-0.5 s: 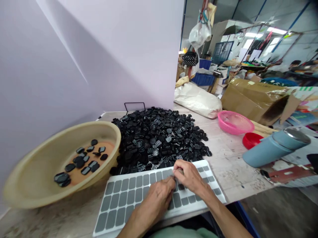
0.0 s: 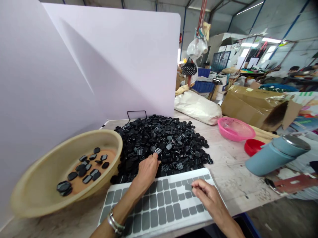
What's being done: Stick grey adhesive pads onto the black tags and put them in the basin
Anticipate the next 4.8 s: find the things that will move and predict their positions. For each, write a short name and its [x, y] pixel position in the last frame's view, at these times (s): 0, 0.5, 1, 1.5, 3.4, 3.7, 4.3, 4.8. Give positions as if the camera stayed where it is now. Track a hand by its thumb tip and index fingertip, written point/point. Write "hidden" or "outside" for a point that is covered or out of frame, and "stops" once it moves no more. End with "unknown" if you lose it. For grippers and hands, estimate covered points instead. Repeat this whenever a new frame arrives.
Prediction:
black tag: hidden [174, 183] [178, 189] [180, 188] hidden hidden hidden hidden
grey adhesive pad: [188, 187] [173, 203] [183, 184] [180, 187] hidden hidden hidden hidden
grey adhesive pad: [174, 196] hidden hidden hidden hidden hidden [183, 189] [186, 190]
left hand: [158, 161]/[158, 160] [179, 191]/[177, 174] [185, 197]/[181, 184] [186, 197]/[183, 183] [174, 210]/[178, 217] [173, 212]/[179, 220] [120, 152]/[119, 145] [141, 154]/[143, 152]
right hand: [194, 188]/[191, 189] [180, 203]/[171, 181] [192, 187]/[186, 180] [190, 191]/[184, 188] [184, 191]/[182, 195] [180, 190]/[180, 193] [189, 188]/[187, 191] [192, 189]/[189, 192]

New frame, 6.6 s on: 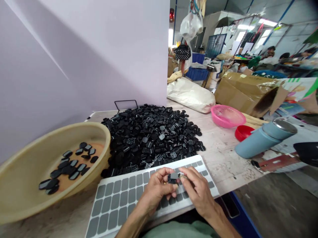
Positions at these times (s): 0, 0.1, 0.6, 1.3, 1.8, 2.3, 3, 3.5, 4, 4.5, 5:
black tag: [172, 179] [173, 179] [173, 178] [171, 177] [153, 179] hidden hidden hidden hidden hidden hidden
black tag: hidden hidden hidden hidden hidden hidden hidden hidden [162, 176] [167, 178] [170, 178]
grey adhesive pad: [159, 173] [159, 173] [159, 173] [159, 173] [159, 173] [159, 173] [162, 169] [171, 174] [161, 193] [174, 174] [170, 178]
left hand: [180, 186]/[175, 174] [180, 187]/[175, 174] [179, 186]/[175, 173] [177, 176]/[175, 175] [157, 178]/[159, 178] [159, 187]/[162, 194] [151, 182]/[152, 185] [131, 164]/[132, 168] [165, 175]/[163, 167] [174, 184]/[171, 173] [176, 184]/[173, 174]
right hand: [185, 178]/[178, 171] [184, 179]/[176, 174] [183, 178]/[176, 175] [181, 181]/[175, 182] [189, 174]/[185, 175] [168, 170]/[166, 173] [168, 166]/[169, 171] [177, 174]/[177, 178] [168, 191]/[160, 174] [181, 176]/[175, 168] [180, 179]/[174, 176]

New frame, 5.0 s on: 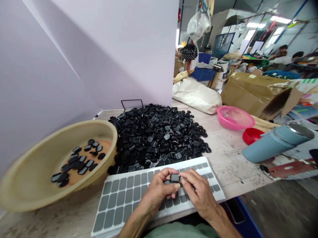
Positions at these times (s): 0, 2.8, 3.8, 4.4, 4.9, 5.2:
black tag: hidden hidden hidden [178, 172] [181, 180] [182, 179]
grey adhesive pad: hidden [188, 181] [185, 179] [181, 187] [178, 192] [187, 193]
left hand: [181, 185]/[178, 174] [101, 148]/[94, 137] [154, 146]/[155, 145] [181, 172]/[178, 170] [184, 178]/[183, 171] [188, 185]/[185, 173]
right hand: [185, 180]/[179, 177] [193, 179]/[194, 185] [192, 179]/[190, 182] [188, 187]/[180, 173] [185, 193]/[177, 176] [190, 200]/[180, 180]

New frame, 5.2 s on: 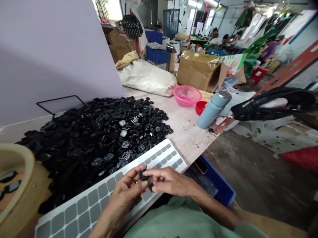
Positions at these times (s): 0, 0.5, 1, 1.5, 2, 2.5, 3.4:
black tag: [143, 175] [145, 180] [145, 180] [146, 180] [105, 200] hidden hidden
grey adhesive pad: [151, 186] [148, 175] [146, 179] hidden hidden hidden hidden
grey adhesive pad: [117, 182] [117, 182] [117, 182] [117, 182] [117, 182] [117, 182] [134, 181]
left hand: [148, 179]/[147, 166] [150, 186]/[150, 172] [151, 185]/[150, 172] [147, 177]/[150, 175] [113, 195]/[114, 193] [118, 206]/[124, 206] [97, 183]/[101, 181]
right hand: [154, 192]/[142, 177] [158, 173]/[152, 170] [156, 176]/[148, 176] [154, 179]/[148, 182] [152, 169]/[150, 171] [127, 174]/[125, 178] [139, 176]/[142, 180]

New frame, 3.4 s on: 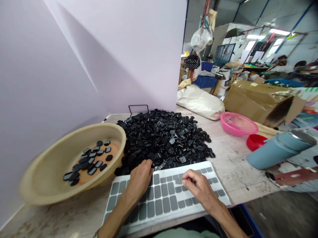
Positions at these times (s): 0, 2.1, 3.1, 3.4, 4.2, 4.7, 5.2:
black tag: hidden [188, 183] [186, 188] [184, 187] [186, 187] [182, 188] [163, 193]
grey adhesive pad: [179, 180] hidden [188, 183] [185, 186] [186, 186] [182, 187] hidden
left hand: [151, 168]/[152, 168] [185, 190]/[182, 186] [192, 196]/[189, 183] [189, 195]/[186, 182] [186, 184]/[186, 182] [187, 187]/[185, 186] [169, 193]/[169, 194]
right hand: [184, 179]/[186, 184] [198, 196]/[188, 184] [200, 187]/[193, 186] [197, 190]/[190, 186] [195, 189]/[187, 187] [192, 191]/[185, 191] [194, 184]/[192, 187]

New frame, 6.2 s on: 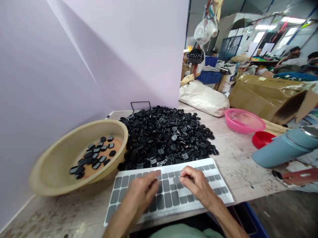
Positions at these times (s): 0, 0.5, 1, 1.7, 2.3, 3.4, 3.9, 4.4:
black tag: hidden hidden [161, 150] [184, 183] [184, 182] [181, 182] hidden hidden
grey adhesive pad: [176, 180] [186, 186] [189, 184] [184, 180] [184, 181] hidden hidden hidden
right hand: [182, 178]/[184, 183] [192, 185]/[192, 190] [197, 184]/[193, 185] [196, 183]/[190, 181] [194, 184]/[188, 182] [191, 187]/[185, 187] [189, 189]/[186, 193] [184, 195]/[181, 198]

